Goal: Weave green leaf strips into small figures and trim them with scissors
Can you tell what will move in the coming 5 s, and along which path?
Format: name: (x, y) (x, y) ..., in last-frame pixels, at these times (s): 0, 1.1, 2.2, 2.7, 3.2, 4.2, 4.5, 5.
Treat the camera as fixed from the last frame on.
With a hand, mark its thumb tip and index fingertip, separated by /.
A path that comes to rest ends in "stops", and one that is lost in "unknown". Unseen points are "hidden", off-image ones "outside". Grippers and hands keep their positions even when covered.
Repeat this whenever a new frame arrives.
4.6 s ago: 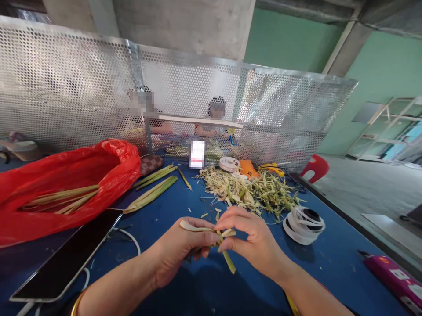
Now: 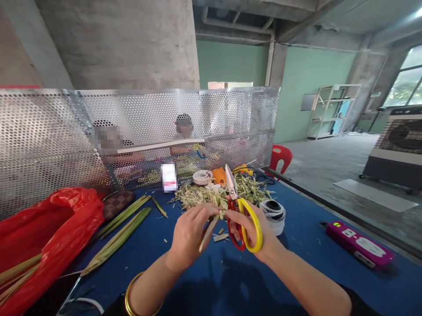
small woven green leaf figure: (218, 216) (220, 217) (222, 224) (212, 212) (215, 217) (183, 196) (186, 198) (187, 197)
scissors with red and yellow handles: (236, 203) (234, 206) (234, 207) (225, 212) (234, 207) (226, 232) stops
left hand: (215, 222)/(221, 217) (223, 223)/(222, 224) (227, 222)/(225, 230) (217, 210)/(217, 216) (220, 214)/(221, 222) (190, 196)/(187, 195) (194, 198)/(192, 197) (195, 198)/(192, 198)
right hand: (226, 211)/(226, 201) (224, 219)/(225, 199) (225, 217)/(226, 200) (220, 225)/(218, 216) (222, 221)/(226, 206) (221, 242)/(219, 227) (221, 237)/(220, 223) (221, 238)/(219, 221)

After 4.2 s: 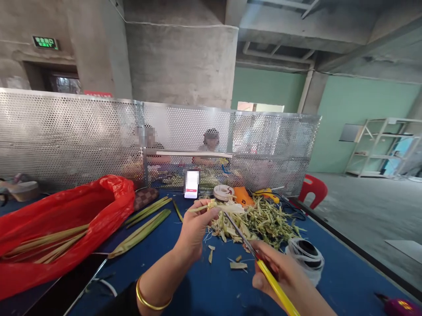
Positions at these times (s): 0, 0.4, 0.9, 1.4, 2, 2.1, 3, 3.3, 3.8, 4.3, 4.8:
small woven green leaf figure: (212, 206) (215, 208) (216, 208) (217, 206) (224, 218) (225, 220) (226, 228) (224, 231) (222, 231) (223, 235) (222, 238)
scissors with red and yellow handles: (257, 259) (260, 257) (260, 258) (263, 255) (267, 255) (265, 256) (261, 258) (259, 260) (257, 259) (255, 260) (252, 260)
left hand: (220, 208)/(216, 206) (223, 211)/(220, 210) (224, 211)/(221, 210) (223, 207)/(223, 209) (231, 216)/(233, 227) (231, 218)/(235, 228) (230, 221)/(235, 234) (230, 222)/(230, 236) (227, 224)/(230, 236) (229, 227)/(229, 240) (227, 231)/(230, 243)
right hand: (248, 268)/(243, 250) (249, 262)/(244, 245) (248, 263)/(243, 243) (251, 259)/(249, 239) (258, 261)/(252, 240) (255, 265)/(249, 245) (249, 268)/(242, 246) (250, 272)/(244, 248) (247, 275)/(240, 250) (244, 273)/(238, 252) (242, 275)/(239, 261)

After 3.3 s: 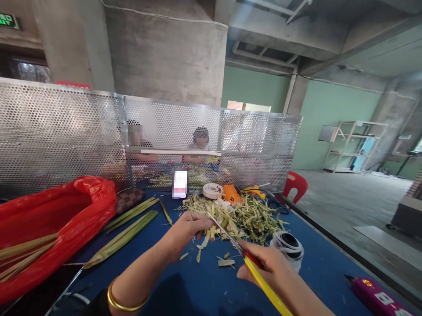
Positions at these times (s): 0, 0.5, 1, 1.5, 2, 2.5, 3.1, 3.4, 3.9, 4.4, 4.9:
small woven green leaf figure: (210, 231) (209, 231) (210, 235) (209, 239) (210, 236) (219, 221) (234, 237) (231, 236) (215, 218) (212, 260) (193, 292)
scissors with red and yellow handles: (245, 257) (243, 256) (242, 257) (238, 257) (238, 252) (249, 238) (256, 233) (254, 234) (238, 264) (248, 265) (248, 265)
left hand: (216, 222)/(216, 236) (213, 224)/(217, 236) (215, 227)/(215, 240) (214, 231)/(217, 242) (217, 226)/(220, 237) (221, 221)/(221, 223) (236, 240)/(233, 236) (234, 232)/(232, 239) (215, 210)/(217, 216) (210, 257)/(208, 262) (201, 290)/(194, 306)
right hand: (236, 270)/(231, 246) (233, 273)/(227, 249) (230, 271)/(225, 251) (228, 274)/(226, 259) (228, 258)/(226, 250) (238, 241)/(239, 230) (242, 238)/(243, 224) (241, 238)/(242, 225) (246, 276)/(234, 255) (211, 273)/(208, 269) (191, 311)/(190, 314)

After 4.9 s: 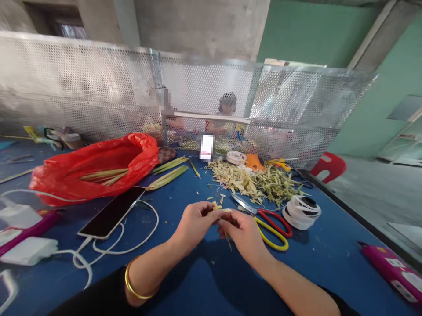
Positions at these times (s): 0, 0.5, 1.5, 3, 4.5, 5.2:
small woven green leaf figure: (219, 211) (220, 214) (220, 206) (222, 206) (228, 216) (227, 221)
left hand: (226, 210)/(219, 218) (224, 206)/(222, 217) (227, 213)/(228, 217) (220, 203)/(221, 212) (221, 202)/(225, 214) (227, 212)/(224, 222)
right hand: (218, 219)/(216, 222) (221, 222)/(220, 228) (222, 217)/(220, 223) (224, 216)/(222, 222) (230, 212)/(229, 211) (229, 218)/(228, 219)

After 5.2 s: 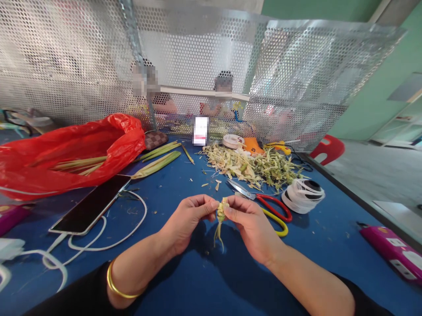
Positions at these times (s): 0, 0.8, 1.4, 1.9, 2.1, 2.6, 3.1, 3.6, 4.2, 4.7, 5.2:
small woven green leaf figure: (221, 211) (221, 202) (219, 201) (220, 208) (223, 207) (224, 209) (224, 205) (224, 210) (223, 205) stops
left hand: (221, 201)/(218, 212) (226, 204)/(221, 203) (226, 204)/(222, 201) (229, 215)/(217, 203) (222, 198)/(221, 208) (225, 201)/(222, 213) (232, 213)/(227, 210) (232, 212)/(229, 220) (227, 204)/(226, 218) (224, 200)/(230, 216) (231, 213)/(223, 224)
right hand: (223, 208)/(222, 209) (225, 202)/(223, 200) (225, 201)/(224, 202) (222, 204)/(221, 206) (224, 200)/(225, 203) (225, 202)/(224, 205) (227, 200)/(227, 203) (227, 201)/(227, 206) (226, 201)/(221, 199) (230, 195)/(225, 195) (226, 202)/(228, 207)

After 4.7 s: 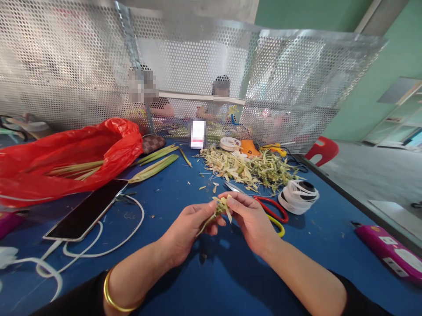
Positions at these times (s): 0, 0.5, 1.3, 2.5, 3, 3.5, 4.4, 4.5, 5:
small woven green leaf figure: (221, 207) (222, 208) (217, 193) (223, 192) (225, 195) (223, 196) (214, 198) (213, 198) (210, 197)
left hand: (220, 202)/(226, 218) (227, 215)/(220, 226) (215, 202)/(213, 206) (221, 212)/(218, 214) (223, 214)/(220, 213) (218, 202)/(219, 209) (221, 208)/(216, 215) (220, 209)/(218, 214) (219, 205)/(212, 215)
right hand: (226, 198)/(222, 198) (223, 204)/(225, 209) (218, 206)/(216, 204) (218, 208)/(220, 211) (218, 207)/(222, 213) (219, 207)/(221, 215) (216, 216)/(216, 219) (216, 216)/(215, 217) (216, 213)/(217, 221)

